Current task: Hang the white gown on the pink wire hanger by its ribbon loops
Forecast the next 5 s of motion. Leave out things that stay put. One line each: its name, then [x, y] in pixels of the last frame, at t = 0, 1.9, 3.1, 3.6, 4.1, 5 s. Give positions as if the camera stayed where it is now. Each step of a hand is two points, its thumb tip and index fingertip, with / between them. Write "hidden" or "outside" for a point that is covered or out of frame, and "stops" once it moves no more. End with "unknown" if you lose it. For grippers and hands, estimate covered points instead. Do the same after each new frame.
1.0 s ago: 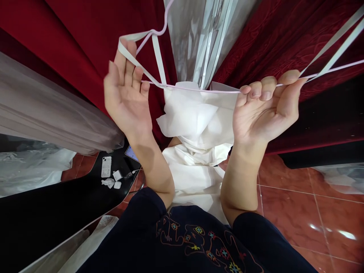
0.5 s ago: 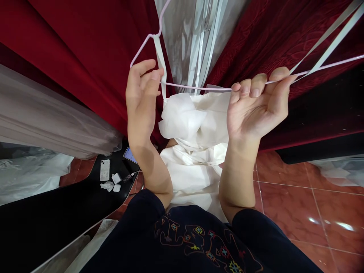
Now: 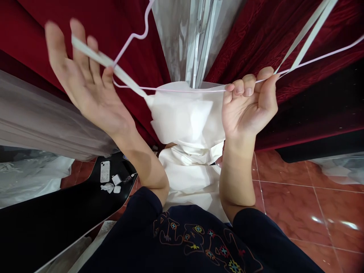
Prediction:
pink wire hanger: [196, 91] [191, 92] [204, 87] [190, 90] [193, 90] [215, 85]
white gown with ribbon loops: [191, 144] [191, 144] [199, 140] [191, 142] [191, 142] [199, 143]
left hand: [102, 54]/[103, 43] [148, 85]/[162, 94] [141, 77]/[117, 44] unknown

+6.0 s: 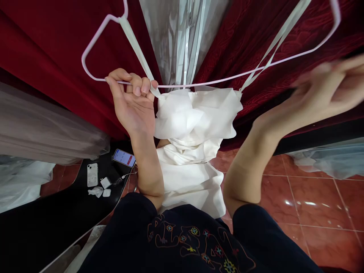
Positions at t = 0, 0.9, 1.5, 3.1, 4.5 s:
pink wire hanger: [196, 85] [195, 92] [194, 93] [194, 84] [206, 87]
left hand: [107, 77]/[127, 82] [150, 98]/[164, 98] [108, 91]/[124, 80] [127, 84]/[142, 90] [149, 56]/[143, 36]

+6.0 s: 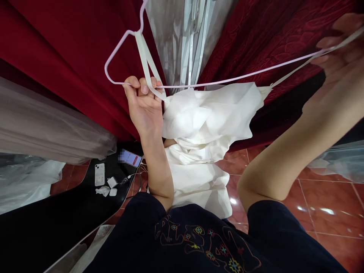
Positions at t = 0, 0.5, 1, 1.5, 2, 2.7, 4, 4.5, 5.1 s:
pink wire hanger: [208, 83] [207, 85] [207, 83] [208, 86] [206, 88] [205, 89] [207, 84] [199, 85] [208, 85]
left hand: [122, 79]/[142, 90] [107, 81]/[137, 90] [121, 80]/[142, 91] [136, 89]/[149, 86] [157, 92]/[174, 103] [119, 83]/[111, 70] [138, 80]/[158, 89] [137, 83]/[158, 90] [141, 82]/[160, 90]

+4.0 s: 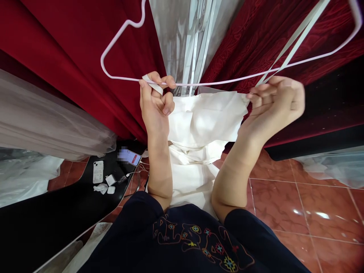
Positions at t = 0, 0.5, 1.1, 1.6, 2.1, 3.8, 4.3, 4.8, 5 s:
pink wire hanger: [210, 84] [203, 85] [212, 84] [213, 86] [215, 88] [207, 83] [208, 84] [214, 82] [216, 81]
left hand: [141, 77]/[161, 87] [140, 80]/[161, 88] [144, 79]/[163, 88] [146, 92]/[152, 83] [103, 87]/[102, 74] [116, 78]/[132, 91] [120, 74]/[137, 91] [130, 79]/[145, 92] [134, 81]/[148, 92]
right hand: [286, 82]/[273, 83] [264, 63]/[257, 61] [308, 64]/[271, 72] [292, 65]/[267, 77] [303, 57]/[273, 76] unknown

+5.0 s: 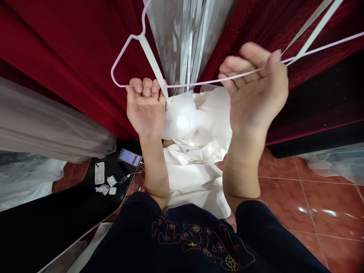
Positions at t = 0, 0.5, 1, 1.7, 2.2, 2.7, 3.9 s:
pink wire hanger: [210, 81] [207, 87] [209, 87] [201, 82] [201, 85] [203, 86] [205, 85]
white gown with ribbon loops: [196, 143] [190, 146] [190, 146] [191, 146] [189, 147] [191, 147] [196, 145]
left hand: [129, 84]/[143, 94] [158, 95]/[169, 88] [86, 76]/[101, 64] [131, 80]/[145, 88] [133, 82]/[146, 89] [134, 82]/[148, 89] [137, 60]/[128, 51]
right hand: [301, 48]/[249, 58] [269, 76]/[242, 86] [270, 72]/[247, 85] [280, 67]/[270, 75] unknown

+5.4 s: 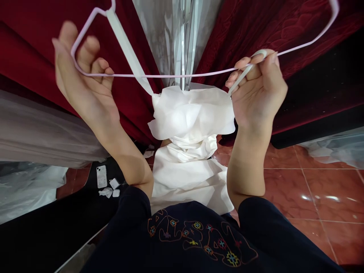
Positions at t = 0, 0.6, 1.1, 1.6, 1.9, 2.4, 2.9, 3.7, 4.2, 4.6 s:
pink wire hanger: [191, 75] [201, 69] [199, 73] [199, 71] [203, 70] [197, 71] [194, 73] [194, 73] [188, 75] [187, 76]
left hand: [59, 42]/[76, 26] [80, 72]/[106, 81] [87, 71]/[102, 85] [88, 73]/[106, 87] [110, 94]/[123, 89] [183, 150]/[179, 149] [137, 145]/[137, 142] [139, 96]/[140, 88] [156, 89]/[164, 82] unknown

